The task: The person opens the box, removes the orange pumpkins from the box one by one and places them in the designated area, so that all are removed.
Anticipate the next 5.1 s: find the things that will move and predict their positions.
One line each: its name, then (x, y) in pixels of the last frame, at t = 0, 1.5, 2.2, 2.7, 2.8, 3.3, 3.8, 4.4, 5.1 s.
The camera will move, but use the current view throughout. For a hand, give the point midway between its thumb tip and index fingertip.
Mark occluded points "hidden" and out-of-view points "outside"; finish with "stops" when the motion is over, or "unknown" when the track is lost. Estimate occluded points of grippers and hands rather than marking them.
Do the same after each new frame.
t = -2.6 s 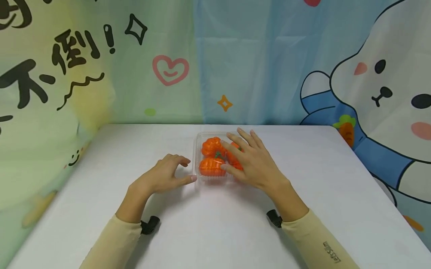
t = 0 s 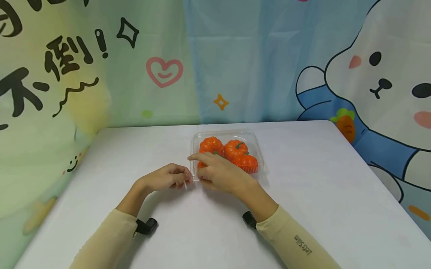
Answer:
right hand: (209, 179) (209, 171) (209, 170) (209, 165) (209, 160) (211, 162) (224, 164) (242, 167) (257, 165)

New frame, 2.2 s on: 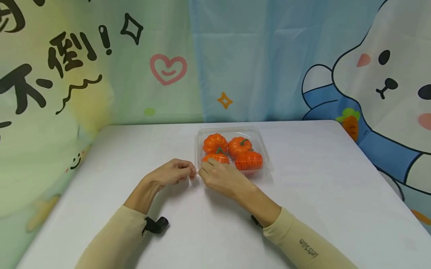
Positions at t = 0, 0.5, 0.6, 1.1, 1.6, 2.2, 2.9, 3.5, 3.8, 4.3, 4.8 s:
right hand: (213, 170) (213, 165) (213, 160) (215, 162) (229, 165) (247, 167) (262, 165) (265, 165) (265, 165) (266, 163) (279, 152)

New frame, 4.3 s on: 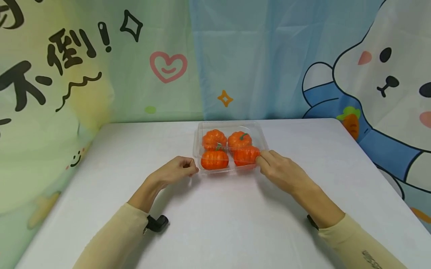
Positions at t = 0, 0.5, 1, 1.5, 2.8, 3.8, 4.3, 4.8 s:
left hand: (199, 172) (199, 172) (200, 174) (198, 177) (196, 181) stops
right hand: (266, 161) (279, 150) (277, 127) (271, 111) (261, 123) (257, 134) (255, 139) (252, 150)

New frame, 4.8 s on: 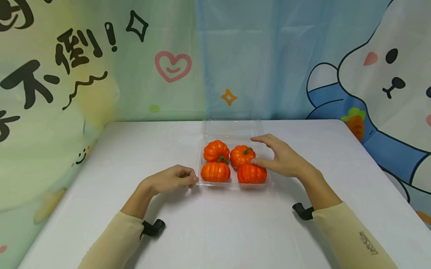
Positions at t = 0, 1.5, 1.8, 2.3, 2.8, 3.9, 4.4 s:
small orange pumpkin: (252, 174) (254, 173) (253, 172) (254, 167) (259, 161) (280, 140) (288, 138)
right hand: (256, 150) (257, 170) (256, 168) (258, 165) (261, 160) (283, 145) (292, 142)

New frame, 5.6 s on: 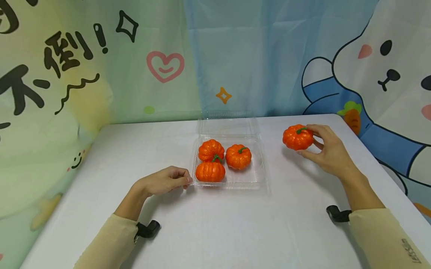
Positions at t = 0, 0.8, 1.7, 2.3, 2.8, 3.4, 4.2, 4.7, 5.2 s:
right hand: (305, 140) (307, 144) (305, 141) (294, 135) (279, 138) (261, 145) (252, 154) (249, 157) (244, 159)

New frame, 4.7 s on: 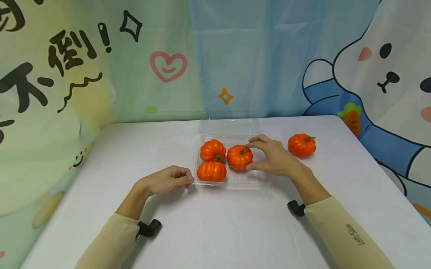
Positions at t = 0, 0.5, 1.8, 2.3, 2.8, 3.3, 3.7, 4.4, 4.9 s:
small orange pumpkin: (240, 158) (237, 158) (246, 148) (257, 144) (274, 142) (291, 146) (302, 152) (313, 164) (313, 168)
right hand: (250, 157) (245, 159) (254, 149) (265, 146) (282, 144) (298, 150) (310, 155) (320, 166) (320, 168)

